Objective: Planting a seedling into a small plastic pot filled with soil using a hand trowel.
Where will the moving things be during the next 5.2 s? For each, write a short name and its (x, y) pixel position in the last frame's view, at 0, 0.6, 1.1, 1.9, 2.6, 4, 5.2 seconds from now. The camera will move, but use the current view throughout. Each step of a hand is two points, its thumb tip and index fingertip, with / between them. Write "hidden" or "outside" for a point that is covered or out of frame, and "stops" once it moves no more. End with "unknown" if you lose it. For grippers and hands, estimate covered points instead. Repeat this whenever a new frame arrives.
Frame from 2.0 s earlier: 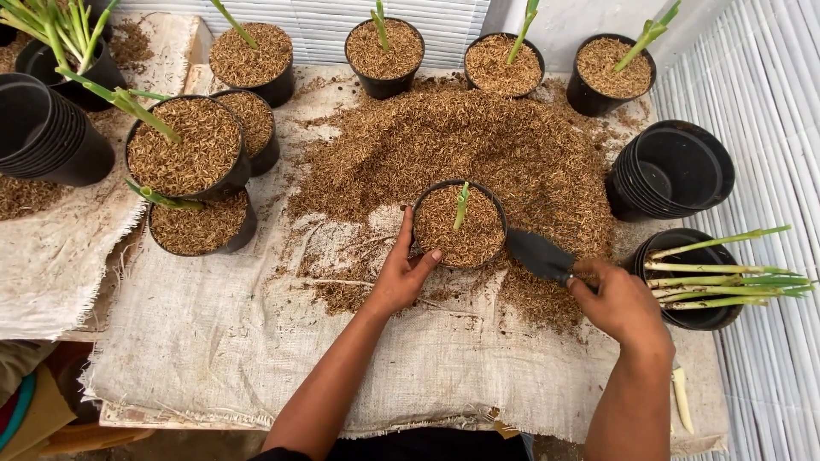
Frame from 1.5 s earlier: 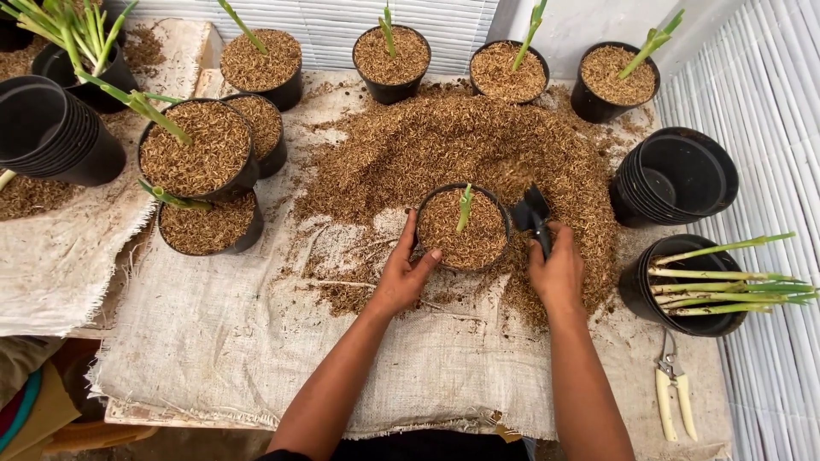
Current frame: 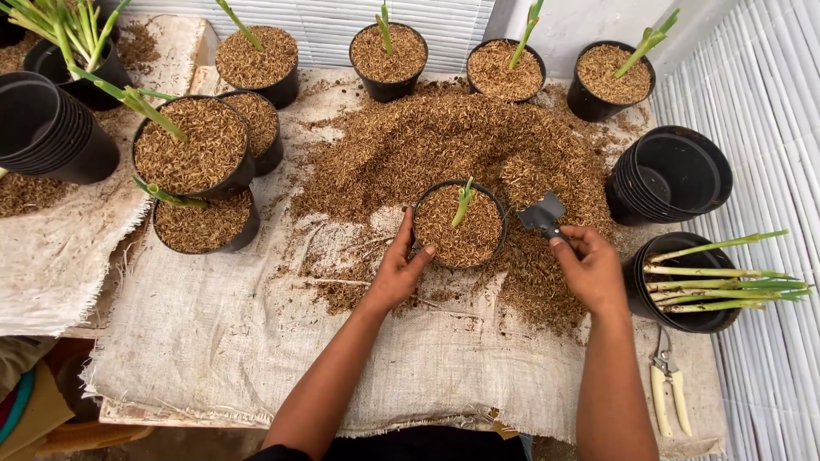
dark hand trowel: (546, 218) (532, 223) (524, 231) (526, 258) (526, 241) (555, 257) (535, 231)
left hand: (431, 252)/(407, 207) (434, 253)/(406, 214) (429, 241)/(409, 206) (431, 239)/(409, 207) (428, 248)/(400, 211) (429, 241)/(407, 212) (417, 240)/(405, 205)
right hand: (558, 247)/(564, 234) (553, 269)/(558, 246) (550, 267)/(547, 245) (566, 287)/(555, 259) (555, 269)/(552, 244) (589, 289)/(577, 274) (560, 273)/(560, 253)

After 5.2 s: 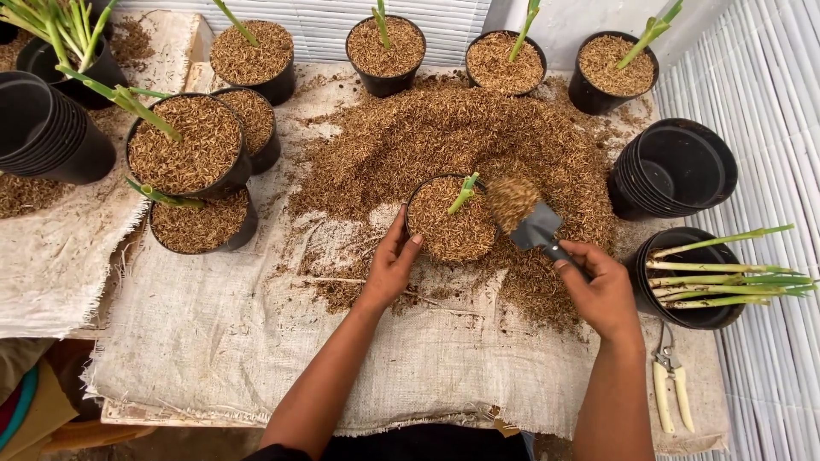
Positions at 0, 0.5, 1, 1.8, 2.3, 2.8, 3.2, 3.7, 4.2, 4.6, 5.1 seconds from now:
dark hand trowel: (534, 227) (524, 214) (516, 227) (541, 233) (520, 225) (515, 224) (522, 245) (521, 246) (527, 227) (514, 224) (514, 227)
left hand: (415, 237)/(402, 202) (422, 242)/(411, 205) (417, 243)/(405, 210) (423, 235)/(406, 203) (418, 240)/(406, 207) (418, 237)/(409, 203) (417, 237)/(408, 204) (442, 256)/(406, 218) (428, 246)/(405, 207) (434, 253)/(411, 216) (432, 257)/(409, 218)
right hand: (559, 269)/(559, 249) (544, 261)/(548, 239) (549, 267)/(544, 253) (580, 275)/(570, 256) (552, 259)/(547, 244) (548, 263)/(542, 246) (568, 276)/(558, 258) (568, 278)/(560, 259) (563, 264)/(560, 245) (552, 261)/(548, 244) (552, 263)/(547, 246)

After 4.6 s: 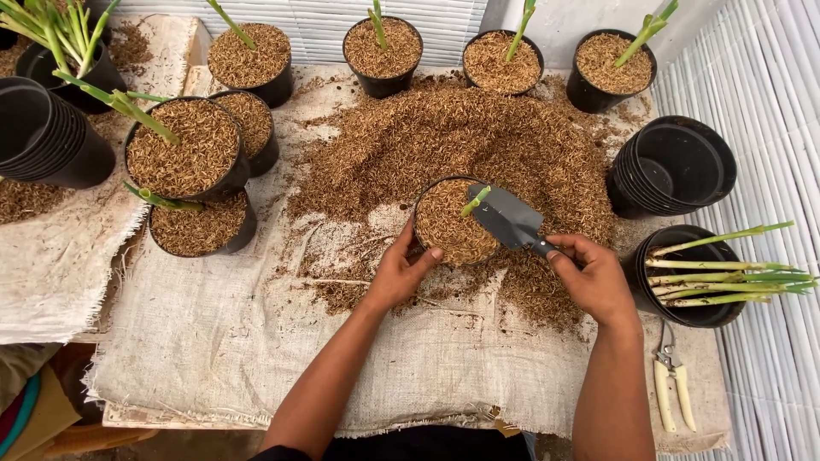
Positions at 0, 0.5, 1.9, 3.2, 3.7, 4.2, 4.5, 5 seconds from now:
dark hand trowel: (515, 224) (515, 227) (513, 227) (527, 193) stops
left hand: (435, 253)/(411, 217) (432, 258)/(410, 219) (430, 246)/(401, 202) (415, 241)/(408, 228) (408, 239)/(409, 230) (408, 237)/(408, 229) (420, 242)/(409, 224) (427, 251)/(399, 221)
right hand: (553, 262)/(549, 245) (553, 263)/(547, 247) (550, 262)/(545, 247) (520, 238)/(532, 217) (491, 259)/(505, 222) (503, 248)/(492, 232) (496, 259)/(493, 231) (488, 260)/(489, 227)

